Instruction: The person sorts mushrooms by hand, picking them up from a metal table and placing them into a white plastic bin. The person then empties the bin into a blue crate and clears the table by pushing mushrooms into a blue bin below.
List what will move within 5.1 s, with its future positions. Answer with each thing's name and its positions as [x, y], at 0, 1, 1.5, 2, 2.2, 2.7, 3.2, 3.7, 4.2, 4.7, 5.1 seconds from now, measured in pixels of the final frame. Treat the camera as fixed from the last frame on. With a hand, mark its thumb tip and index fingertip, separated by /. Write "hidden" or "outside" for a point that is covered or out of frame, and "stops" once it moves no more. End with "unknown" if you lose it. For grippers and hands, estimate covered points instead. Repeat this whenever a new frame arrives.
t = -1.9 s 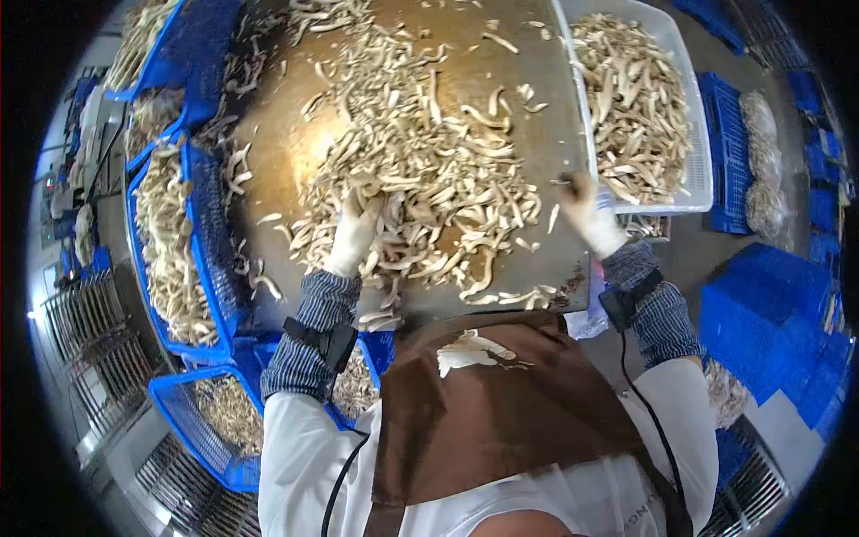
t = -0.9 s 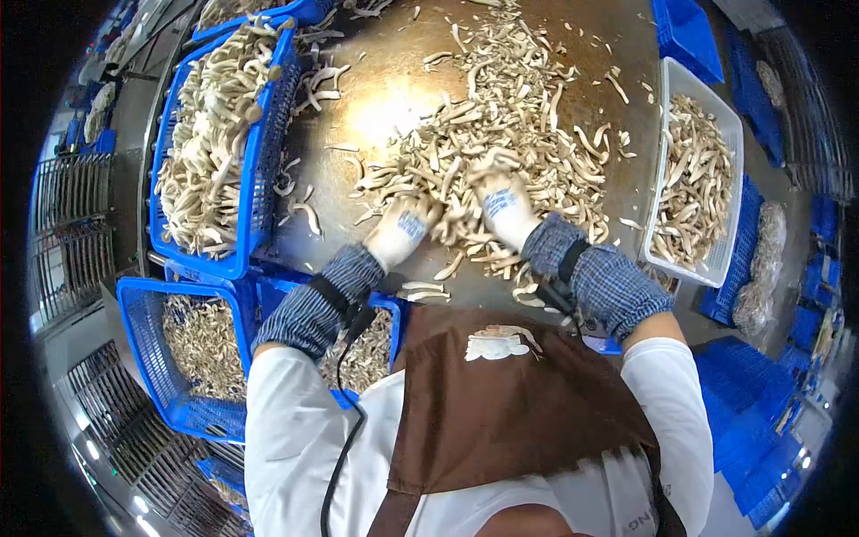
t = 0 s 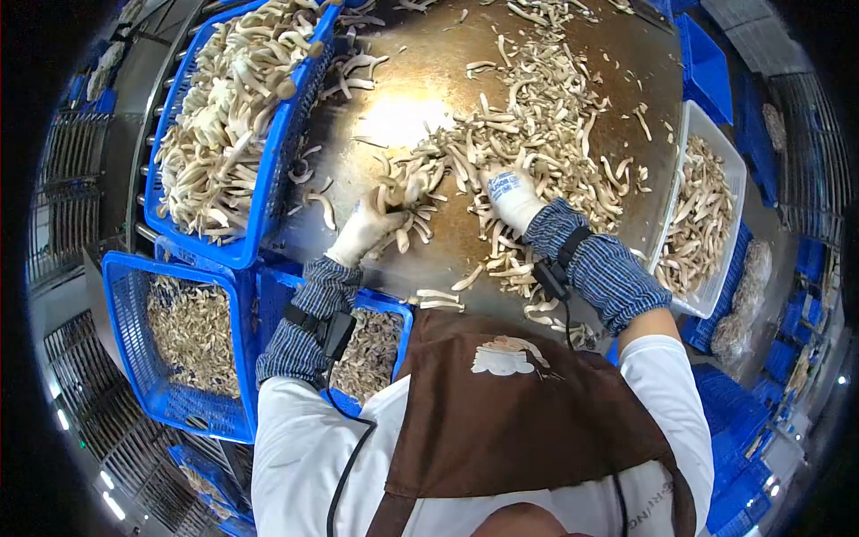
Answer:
pile of loose mushrooms: [523, 154] [500, 150] [500, 150] [519, 144] [529, 149] [544, 159] stops
handful of mushrooms: [400, 192] [402, 252] [387, 259] [338, 212] [334, 198] [481, 193] [722, 233] hidden hidden hidden hidden
left hand: [404, 216]/[401, 194] [404, 265]/[400, 252] [402, 269]/[400, 267] [357, 218]/[341, 208] [344, 211]/[325, 196] [501, 193]/[498, 194] [720, 236]/[717, 226] [545, 94]/[531, 68] [379, 66]/[348, 53] [379, 90]/[382, 85] [371, 110]/[373, 91]
right hand: [493, 189]/[490, 182] [425, 215]/[427, 201] [425, 246]/[430, 242] [419, 186]/[425, 164] [453, 159]/[473, 141] [511, 176]/[539, 166] [728, 235]/[726, 237] [706, 248]/[711, 251] [587, 138]/[585, 121] [404, 43]/[401, 34] [378, 12]/[378, 13]

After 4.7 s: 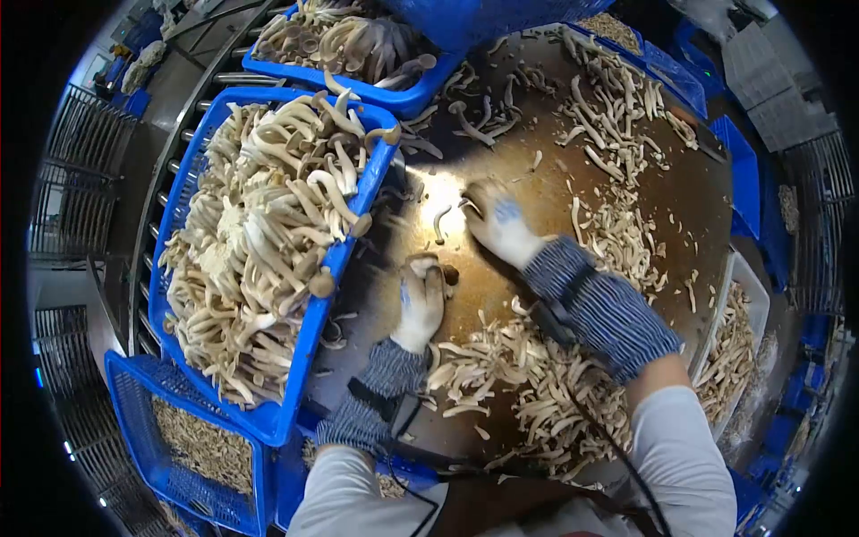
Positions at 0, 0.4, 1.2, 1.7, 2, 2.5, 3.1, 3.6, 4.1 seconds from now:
pile of loose mushrooms: [550, 383] [550, 383] [590, 348] [583, 348] [583, 348] [583, 348] [583, 348] [592, 378] [665, 401]
handful of long mushrooms: hidden hidden [611, 70] [630, 83] [610, 105] [647, 298] [633, 318] [653, 387] [685, 422]
small bunch of mushroom stems: hidden hidden [579, 163] [579, 163] [579, 163] [579, 163] [544, 156] [616, 318] [607, 320]
left hand: [434, 269]/[438, 263] [425, 301]/[429, 276] [558, 371]/[591, 347] [529, 160]/[524, 132] [525, 150]/[527, 127] [597, 315]/[599, 307] [544, 181]/[552, 157] [585, 329]/[617, 317] [614, 323]/[600, 322]
right hand: [471, 208]/[468, 191] [438, 144]/[437, 140] [579, 121]/[588, 114] [631, 104]/[638, 103] [611, 129]/[618, 123] [625, 322]/[623, 302] [629, 337]/[642, 322] [630, 399]/[640, 383] [668, 422]/[673, 420]

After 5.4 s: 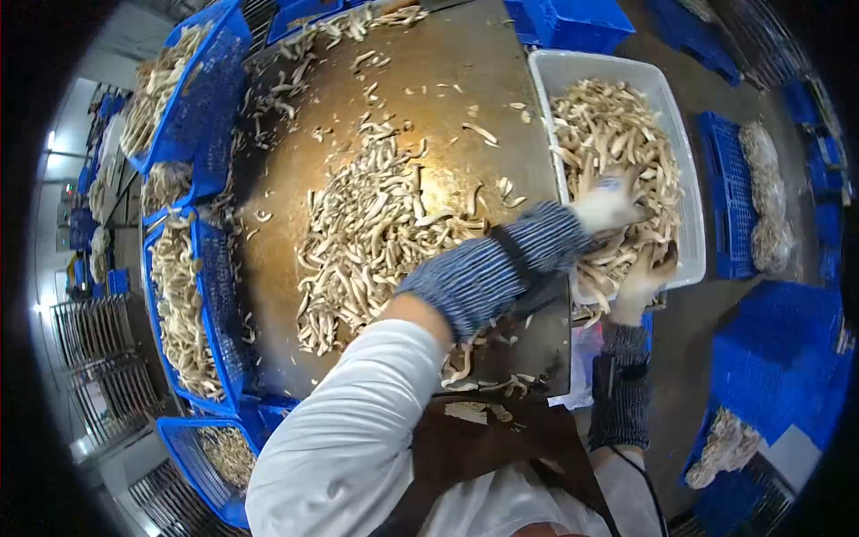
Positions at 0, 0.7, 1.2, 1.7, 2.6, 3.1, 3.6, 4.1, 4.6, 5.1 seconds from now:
pile of loose mushrooms: [376, 235] [376, 235] [394, 279] [398, 272] stops
handful of mushrooms: hidden [478, 204] [494, 232] [465, 273] [498, 218] [612, 120] hidden hidden hidden hidden
left hand: [646, 216]/[634, 169] [412, 173]/[410, 166] [385, 217]/[367, 202] [371, 206]/[360, 196] [490, 201]/[506, 214] [347, 241]/[338, 218] [297, 325]/[302, 322] [286, 316]/[294, 315] [297, 300]/[299, 297] [368, 299]/[370, 295]
right hand: [649, 242]/[674, 242] [476, 215]/[481, 202] [492, 240]/[496, 220] [464, 281]/[465, 264] [475, 228]/[473, 222] [597, 115]/[604, 106] [573, 84]/[579, 78] [569, 77]/[579, 74] [674, 192]/[685, 187] [603, 338]/[602, 339]

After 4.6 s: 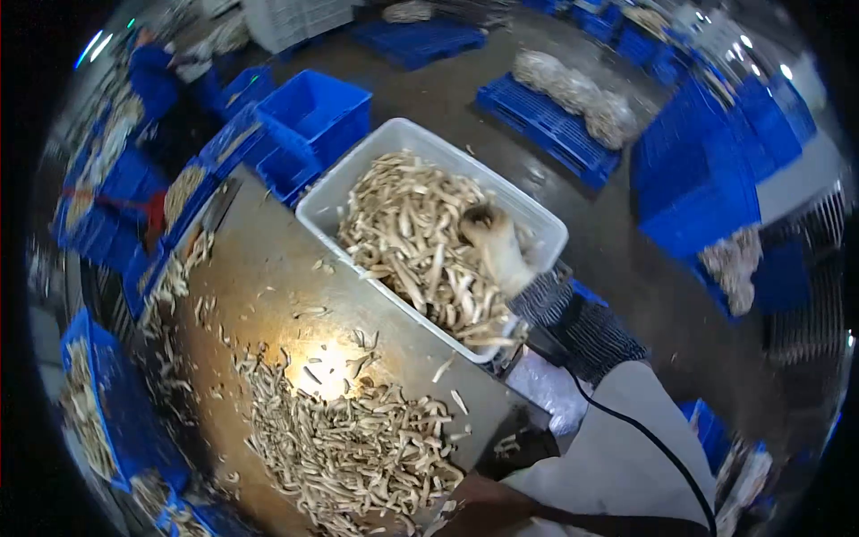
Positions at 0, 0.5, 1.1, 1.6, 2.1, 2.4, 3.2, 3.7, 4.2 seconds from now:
left hand: [308, 518]/[309, 514] [349, 483]/[350, 478] [496, 420]/[492, 411] [538, 436]/[535, 424] [552, 445]/[550, 435] [548, 446]/[548, 437] [321, 522]/[324, 517] [336, 535]/[344, 522] [369, 536]/[367, 530]
right hand: [463, 222]/[471, 205] [537, 355]/[539, 353] [544, 438]/[539, 432] [830, 307]/[829, 305] [814, 287]/[812, 263] unknown

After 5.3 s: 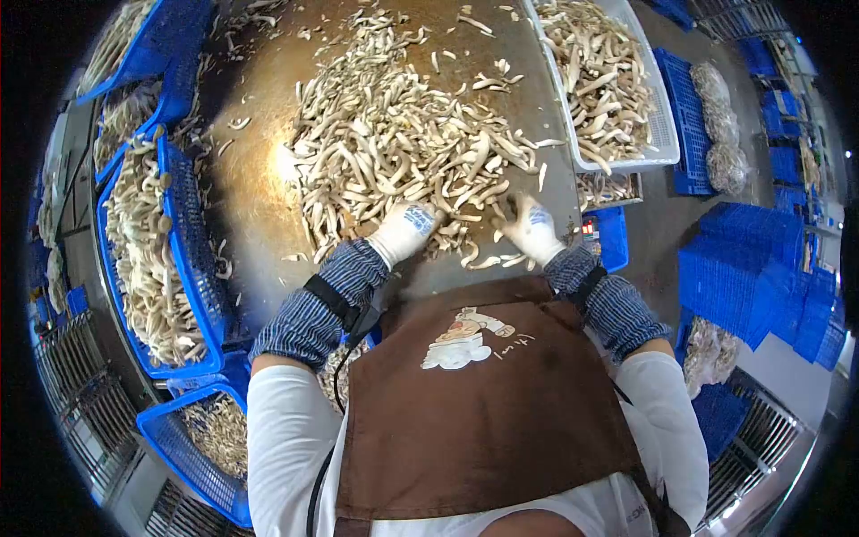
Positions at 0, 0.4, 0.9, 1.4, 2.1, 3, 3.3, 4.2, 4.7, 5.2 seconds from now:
pile of loose mushrooms: [396, 148] [402, 140] [394, 130] [398, 137] [387, 125] [387, 125] [383, 122] [349, 129] [358, 136] [349, 141]
handful of mushrooms: hidden hidden [499, 159] [530, 182] [589, 126] hidden hidden hidden hidden hidden
handful of mushrooms: hidden hidden [467, 150] [437, 183] [584, 84] hidden hidden hidden hidden hidden
left hand: [426, 226]/[431, 217] [393, 222]/[396, 214] [479, 167]/[473, 154] [455, 192]/[452, 182] [605, 92]/[604, 97] [314, 197]/[292, 208] [382, 162]/[330, 143] [300, 193]/[302, 202] [324, 129]/[316, 114] [375, 231]/[372, 197]
right hand: [498, 216]/[512, 199] [515, 175]/[524, 151] [493, 172]/[494, 167] [539, 198]/[533, 175] [584, 122]/[586, 114] [615, 118]/[616, 100] [440, 142]/[467, 122] [355, 168]/[341, 158] [394, 130]/[401, 119] [461, 203]/[444, 167]

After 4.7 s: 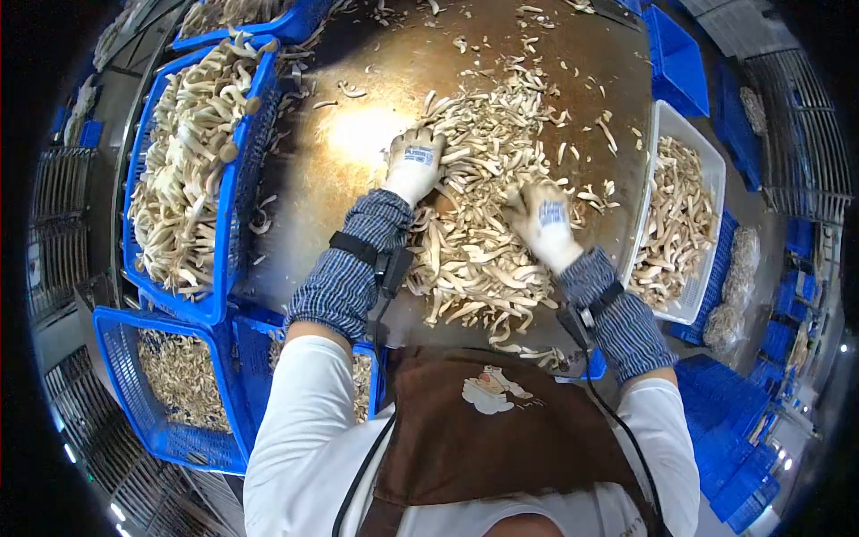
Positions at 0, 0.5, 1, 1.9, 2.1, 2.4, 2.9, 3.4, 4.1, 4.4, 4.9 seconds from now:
pile of loose mushrooms: [483, 201] [478, 205] [478, 223] [500, 267] [500, 267] [500, 267] [500, 267] [500, 267] [534, 208] [536, 209] [510, 207]
handful of thick mushroom stems: hidden hidden [529, 287] [562, 308] [553, 281] [560, 300] [508, 333] [538, 269] [695, 251] hidden hidden
left hand: [441, 160]/[442, 140] [442, 284]/[456, 254] [402, 170]/[376, 171] [407, 287]/[408, 272] [449, 326]/[457, 314] [432, 325]/[428, 311] [407, 285]/[400, 266] [519, 289]/[517, 252] [556, 263]/[562, 221] [507, 266]/[531, 235] [488, 229]/[483, 223]
right hand: [512, 211]/[523, 204] [525, 297]/[528, 261] [540, 292]/[538, 264] [561, 307]/[563, 290] [564, 289]/[562, 265] [560, 297]/[571, 285] [514, 334]/[507, 311] [522, 269]/[507, 259] [716, 245]/[705, 239] [608, 236]/[627, 221] [520, 281]/[536, 239]

